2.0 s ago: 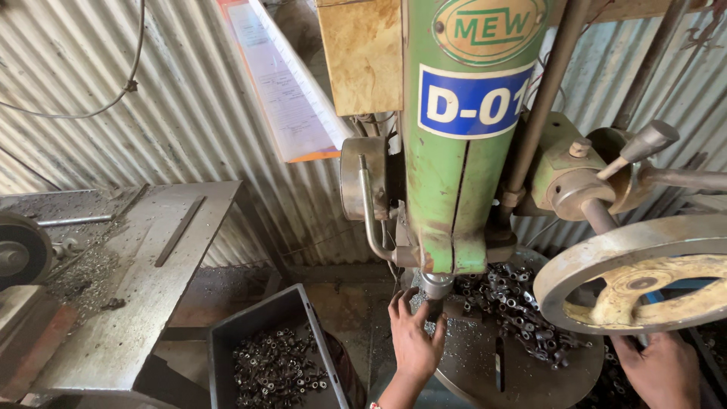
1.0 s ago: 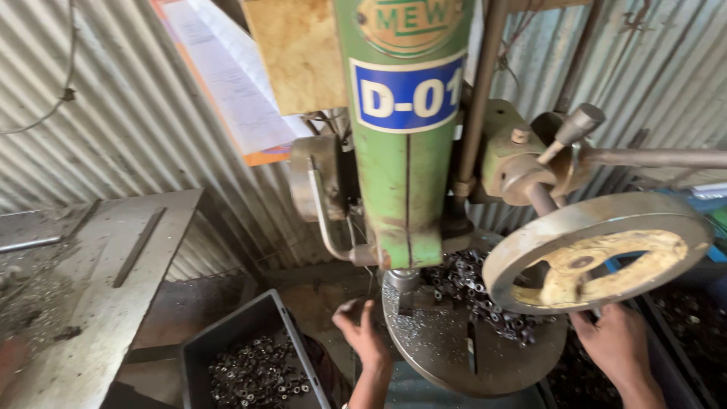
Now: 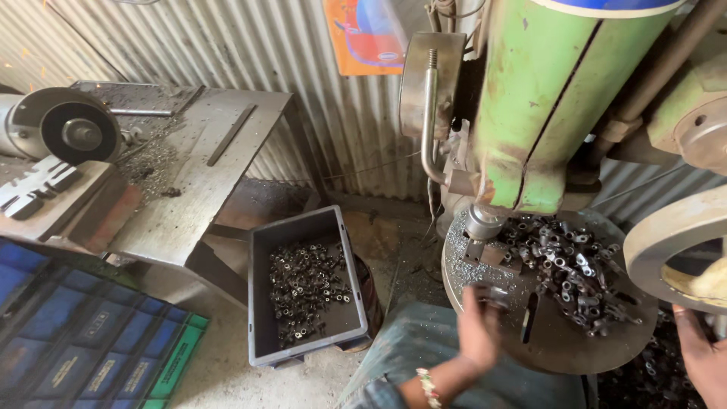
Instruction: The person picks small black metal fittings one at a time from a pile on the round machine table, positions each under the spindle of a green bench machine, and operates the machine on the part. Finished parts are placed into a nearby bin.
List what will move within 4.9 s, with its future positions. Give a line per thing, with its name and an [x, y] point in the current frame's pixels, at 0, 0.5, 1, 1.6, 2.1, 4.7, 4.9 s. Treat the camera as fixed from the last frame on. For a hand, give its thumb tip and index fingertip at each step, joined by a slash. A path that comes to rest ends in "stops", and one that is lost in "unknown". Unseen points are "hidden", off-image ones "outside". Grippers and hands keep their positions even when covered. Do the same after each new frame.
steel feed lever: [720, 325] outside outside outside outside hidden [690, 298]
small black metal fitting: [493, 297] [465, 257] [468, 244] [466, 244] [445, 236] hidden hidden
left hand: [495, 294]/[493, 280] [460, 242]/[460, 237] [460, 231]/[458, 231] [463, 233]/[466, 228] [442, 222]/[439, 240] [493, 294]/[494, 290] [545, 330]/[551, 325]
right hand: [675, 296]/[686, 288] [679, 308]/[717, 288] [695, 307]/outside [649, 142]/[660, 131] [673, 267]/[702, 258] [672, 310]/[703, 331] [665, 317]/[701, 301]

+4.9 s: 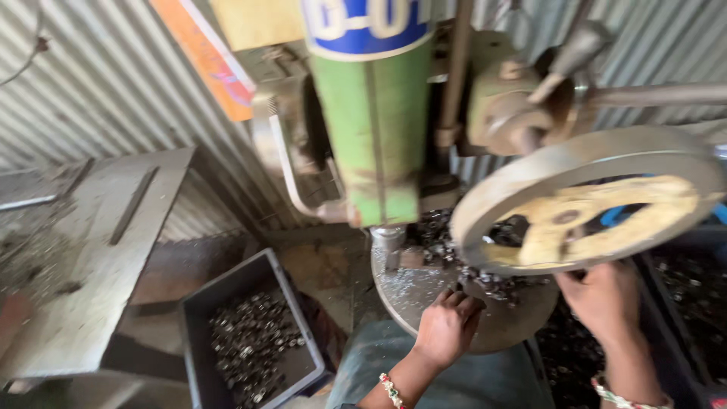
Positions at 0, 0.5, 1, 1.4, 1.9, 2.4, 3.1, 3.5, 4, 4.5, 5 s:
steel feed lever: [575, 248] [576, 236] [585, 203] [594, 176] [578, 190] [540, 164] [573, 180] [557, 193] [556, 201] [554, 209] [553, 218]
left hand: [476, 313]/[479, 306] [489, 313]/[479, 288] [384, 271]/[377, 258] [382, 265]/[382, 247] [391, 257]/[391, 251] [385, 253]/[385, 249] [379, 246]/[380, 256] [386, 248]/[389, 255] [383, 239]/[384, 246] [350, 284]/[350, 282] [514, 320]/[531, 294]
right hand: [562, 269]/[583, 248] [552, 272]/[570, 254] [568, 259]/[582, 236] [571, 253]/[590, 219] [541, 203]/[549, 189] [521, 153]/[520, 155] [556, 238]/[573, 219] [529, 188]/[533, 190] [522, 164]/[528, 158] unknown

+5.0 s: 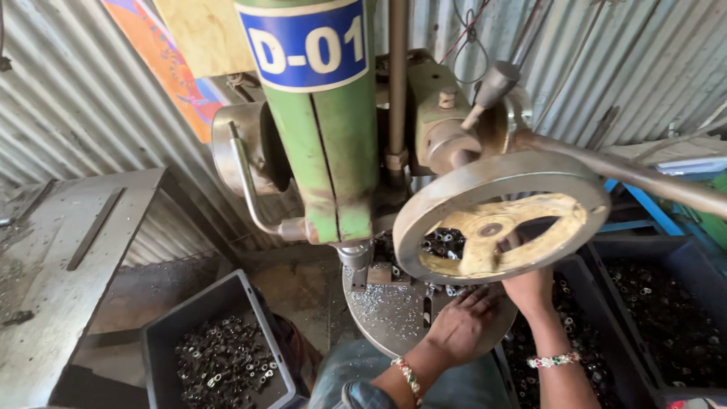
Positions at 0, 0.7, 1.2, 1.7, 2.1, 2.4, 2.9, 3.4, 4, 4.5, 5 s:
steel feed lever: [513, 233] [528, 217] [534, 182] [537, 213] [496, 179] [511, 183] [526, 181] [532, 198] [496, 184] hidden hidden
small black metal fitting: hidden [428, 320] [353, 278] [360, 267] [355, 270] [358, 268] [356, 265] [360, 270] [360, 275] [316, 269] hidden
left hand: [482, 334]/[498, 308] [434, 327]/[432, 304] [349, 283]/[347, 271] [359, 266]/[363, 261] [359, 270]/[353, 261] [355, 262]/[354, 260] [350, 256]/[353, 268] [351, 261]/[352, 271] [359, 263]/[359, 272] [294, 264]/[303, 273] [446, 335]/[442, 323]
right hand: [494, 247]/[504, 228] [501, 249]/[511, 229] [518, 247]/[533, 225] [505, 228]/[511, 226] [461, 158]/[477, 152] [482, 183]/[485, 190] [509, 245]/[529, 205] [515, 239]/[528, 219] [472, 161]/[485, 165] [494, 216]/[500, 205] unknown

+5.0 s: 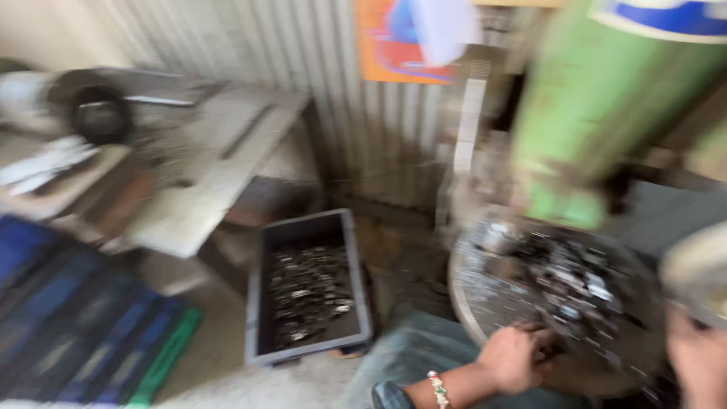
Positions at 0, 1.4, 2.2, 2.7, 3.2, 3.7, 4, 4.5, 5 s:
steel feed lever: hidden outside [699, 214] outside outside outside [722, 271] [678, 214] [702, 243]
small black metal fitting: hidden [478, 252] [479, 255] [458, 254] [475, 250] [476, 253] [475, 256] [478, 248] hidden
left hand: [554, 359]/[552, 344] [471, 253]/[472, 248] [485, 251]/[484, 245] [457, 237]/[459, 248] [467, 239]/[454, 254] [469, 244]/[460, 257] [476, 252]/[474, 267] [484, 239]/[486, 252] [410, 257]/[416, 257]

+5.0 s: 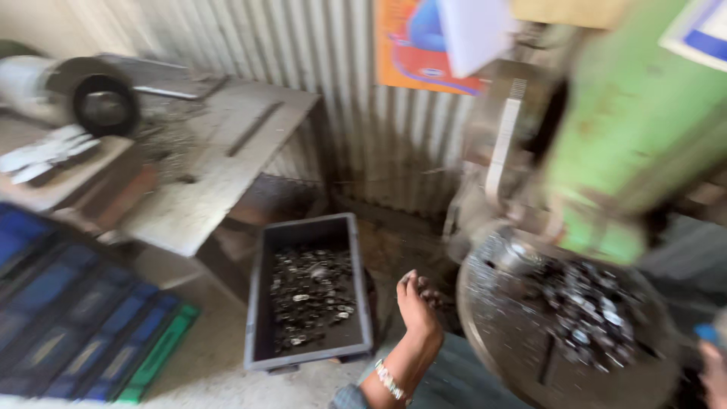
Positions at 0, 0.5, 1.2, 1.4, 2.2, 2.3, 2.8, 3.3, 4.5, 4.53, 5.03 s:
steel feed lever: [720, 273] outside outside outside [705, 248] [699, 240] outside outside outside outside hidden
small black metal fitting: hidden hidden [478, 270] [486, 268] [479, 266] [478, 264] [473, 265] [482, 267] [413, 285] [436, 292] hidden
left hand: [415, 269]/[421, 269] [569, 363]/[578, 346] [473, 278]/[470, 265] [478, 272]/[479, 264] [489, 266]/[483, 257] [489, 263]/[483, 255] [469, 254]/[458, 268] [483, 255]/[474, 267] [411, 272]/[414, 266] [430, 276]/[432, 269] [569, 317]/[578, 294]
right hand: [696, 334]/[710, 334] [695, 341]/[717, 328] [692, 328]/[721, 323] [694, 328]/[722, 320] [688, 216]/[704, 226] [678, 192]/[696, 191] [709, 311]/[709, 302] [703, 311]/[711, 300] [708, 325]/[702, 319] [705, 325]/[700, 318] unknown

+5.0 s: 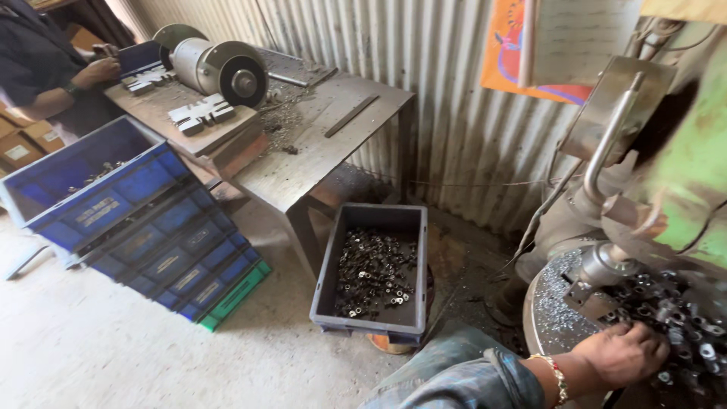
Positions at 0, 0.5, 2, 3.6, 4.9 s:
small black metal fitting: hidden [556, 329] [566, 287] [567, 295] hidden
left hand: [660, 359]/[677, 336] [579, 329]/[569, 323] [572, 285]/[571, 286] [578, 278]/[580, 295] [581, 333]/[576, 323]

